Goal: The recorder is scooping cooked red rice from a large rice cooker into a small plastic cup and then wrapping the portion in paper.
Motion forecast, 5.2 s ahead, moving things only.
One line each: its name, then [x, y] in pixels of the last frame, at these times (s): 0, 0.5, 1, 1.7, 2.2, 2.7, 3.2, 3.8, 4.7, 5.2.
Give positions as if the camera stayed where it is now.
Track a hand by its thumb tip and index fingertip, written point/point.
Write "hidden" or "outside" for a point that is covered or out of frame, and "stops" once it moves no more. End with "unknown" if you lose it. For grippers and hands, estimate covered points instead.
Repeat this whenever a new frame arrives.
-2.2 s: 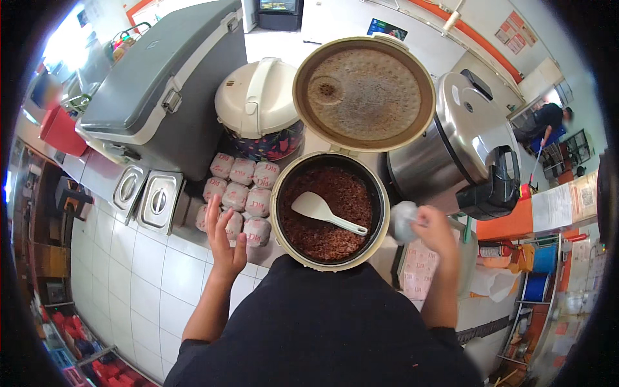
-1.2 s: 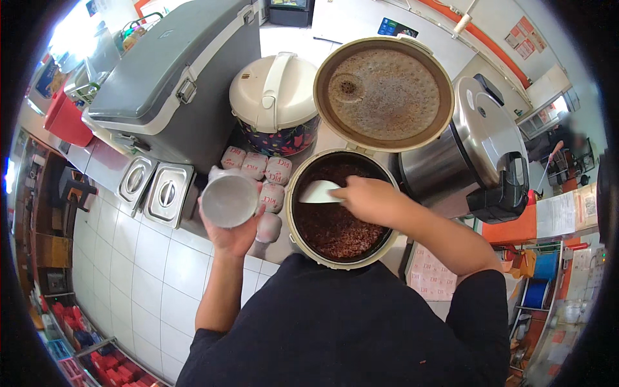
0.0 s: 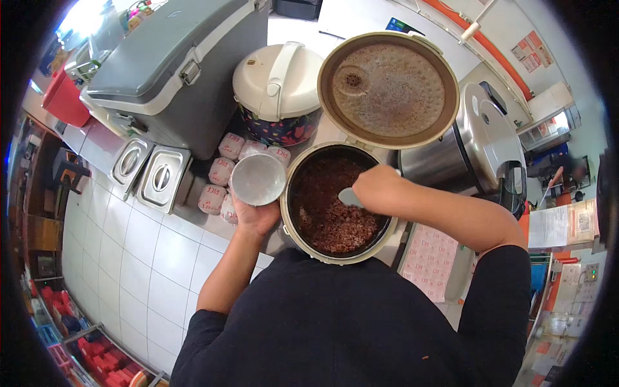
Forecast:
small white plastic-lined cup: [258, 180] [263, 197] [264, 199] [265, 197] [294, 187] [331, 181] [287, 185] [245, 191] [331, 197] [300, 190]
white rice paddle: [351, 197] [360, 208] [364, 214] [337, 221] [349, 200] [351, 182] [356, 185] [321, 207] [361, 216] [357, 186]
portion of cooked red rice: hidden hidden hidden hidden [331, 205] [346, 190] [289, 188] [246, 194] [283, 190] [308, 188]
left hand: [236, 175]/[259, 161] [230, 197]/[255, 178] [230, 199]/[256, 179] [231, 198]/[258, 178] [287, 195]/[265, 166] [334, 197]/[336, 176] [246, 178]/[300, 171] [208, 192]/[253, 171] [345, 198]/[327, 176] [282, 183]/[302, 169]
right hand: [373, 199]/[373, 195] [368, 207]/[375, 207] [366, 212]/[380, 220] [332, 215]/[336, 218] [359, 201]/[353, 207] [378, 215]/[364, 182] [372, 189]/[374, 189] [329, 206]/[329, 207] [365, 226]/[372, 224] [374, 193]/[382, 192]

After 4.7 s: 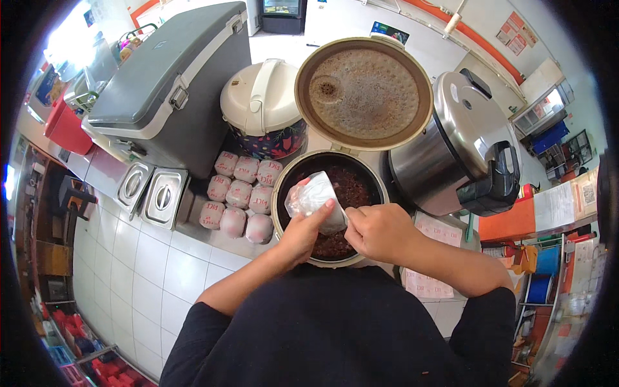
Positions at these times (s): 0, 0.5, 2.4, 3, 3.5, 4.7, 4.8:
small white plastic-lined cup: [318, 201] [285, 197] [300, 197] [295, 207] [291, 195] [435, 255] [434, 252]
white rice paddle: [343, 215] [341, 188] [319, 197] [305, 213] [314, 205] [349, 219] [349, 219]
portion of cooked red rice: [271, 199] [293, 194] hidden [310, 204] hidden [436, 254] [436, 255]
left hand: [330, 201]/[313, 182] [266, 192]/[287, 178] [306, 211]/[287, 182] [309, 228]/[290, 200] [304, 205]/[292, 188] [435, 246]/[432, 240] [441, 255]/[436, 241]
right hand: [351, 225]/[359, 222] [360, 193]/[369, 191] [339, 222]/[327, 197] [319, 234]/[309, 214] [335, 222]/[328, 210] [431, 273]/[432, 267] [430, 276]/[431, 268]

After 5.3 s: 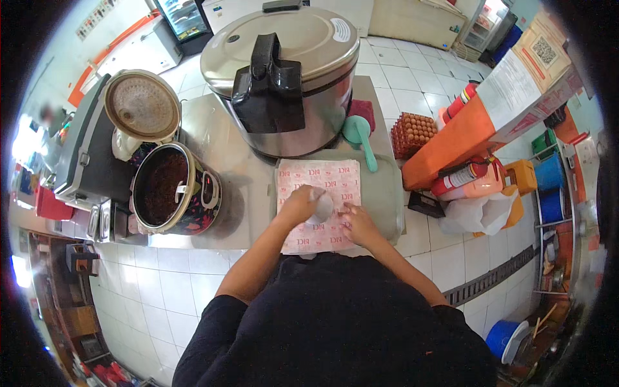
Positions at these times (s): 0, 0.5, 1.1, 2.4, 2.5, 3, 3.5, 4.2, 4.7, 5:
small white plastic-lined cup: [318, 204] [236, 184] stops
left hand: [320, 197]/[319, 188] [247, 177]/[229, 170] [304, 249]/[303, 232] [296, 234]/[293, 231] [298, 234]/[294, 230] [298, 230]/[297, 228] [295, 233]/[296, 230] [290, 203]/[283, 204] [298, 211]/[294, 202] [322, 241]/[324, 222]
right hand: [343, 227]/[340, 215] [339, 241]/[339, 232] [339, 228]/[341, 224] [328, 235]/[330, 230] [328, 237]/[331, 231] [322, 227]/[329, 229] [333, 230]/[331, 228] [334, 197]/[337, 199] [334, 207]/[334, 201] [332, 206]/[321, 181]

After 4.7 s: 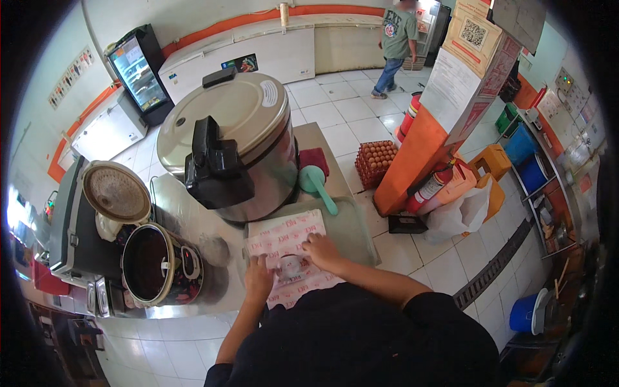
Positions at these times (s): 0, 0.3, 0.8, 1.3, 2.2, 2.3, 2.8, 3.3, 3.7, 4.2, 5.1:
pink printed wrapping paper sheet: [292, 263] [289, 259] [285, 257] [286, 258] [292, 266] [291, 270] [289, 267] [283, 266] [284, 265] [286, 265] [263, 271]
left hand: [273, 267]/[268, 261] [303, 290]/[300, 272] [306, 288]/[299, 267] [306, 286]/[298, 263] [273, 277]/[277, 274] [275, 284]/[277, 281] [277, 281]/[275, 278] [270, 265]/[263, 254] [275, 272]/[270, 270] [274, 270]/[279, 252] [264, 278]/[241, 264]
right hand: [307, 256]/[306, 250] [306, 255]/[289, 234] [298, 248]/[289, 231] [296, 245]/[294, 237] [316, 264]/[310, 264] [314, 266]/[310, 266] [301, 269]/[301, 266] [294, 256]/[296, 250] [296, 262]/[299, 262] [300, 261]/[302, 259] [247, 273]/[252, 270]

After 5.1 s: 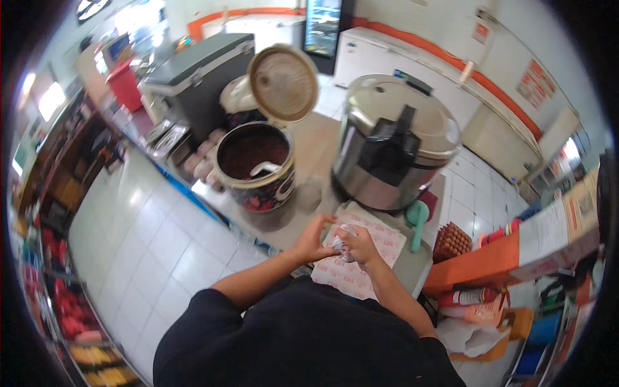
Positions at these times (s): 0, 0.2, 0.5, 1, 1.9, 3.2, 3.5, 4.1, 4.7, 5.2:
white rice paddle: [263, 169] [263, 169] [263, 169] [263, 169] [263, 169] [263, 169] [263, 169] [263, 169] [263, 169] [262, 155]
pink printed wrapping paper sheet: [345, 241] [321, 242] [275, 226] [216, 168] [225, 134] [219, 136] [221, 137] [217, 135] stops
left hand: [340, 247]/[333, 222] [320, 243]/[316, 204] [276, 228]/[279, 193] [223, 184]/[217, 165] [222, 135]/[219, 129] [227, 139]/[226, 127] [228, 139]/[226, 128] [222, 139]/[222, 126] [210, 146]/[205, 131] [203, 131]/[206, 113]
right hand: [337, 231]/[338, 233] [313, 236]/[310, 234] [263, 222]/[263, 220] [210, 165]/[225, 151] [335, 196]/[342, 191] [303, 200]/[306, 195] [300, 205]/[304, 201] [338, 261]/[359, 256] [344, 237]/[367, 234] [281, 159]/[282, 160]

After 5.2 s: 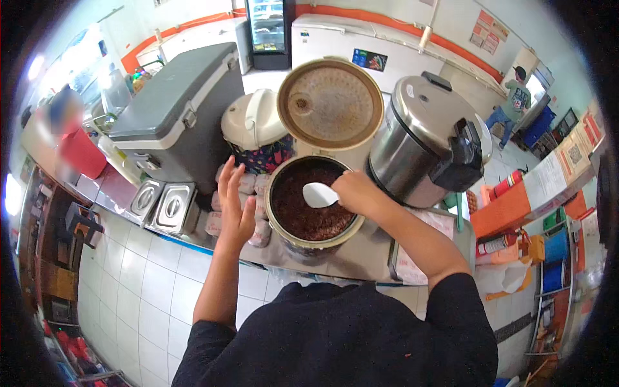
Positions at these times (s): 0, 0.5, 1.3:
white rice paddle: [322, 195] [360, 92] hidden
cream hinged rice cooker lid: [331, 104] [320, 118] [321, 196]
left hand: [255, 194]/[243, 166] [255, 212]/[239, 183] [338, 283]/[336, 253]
right hand: [344, 193]/[345, 193] [362, 119]/[367, 107] [348, 213]/[355, 193]

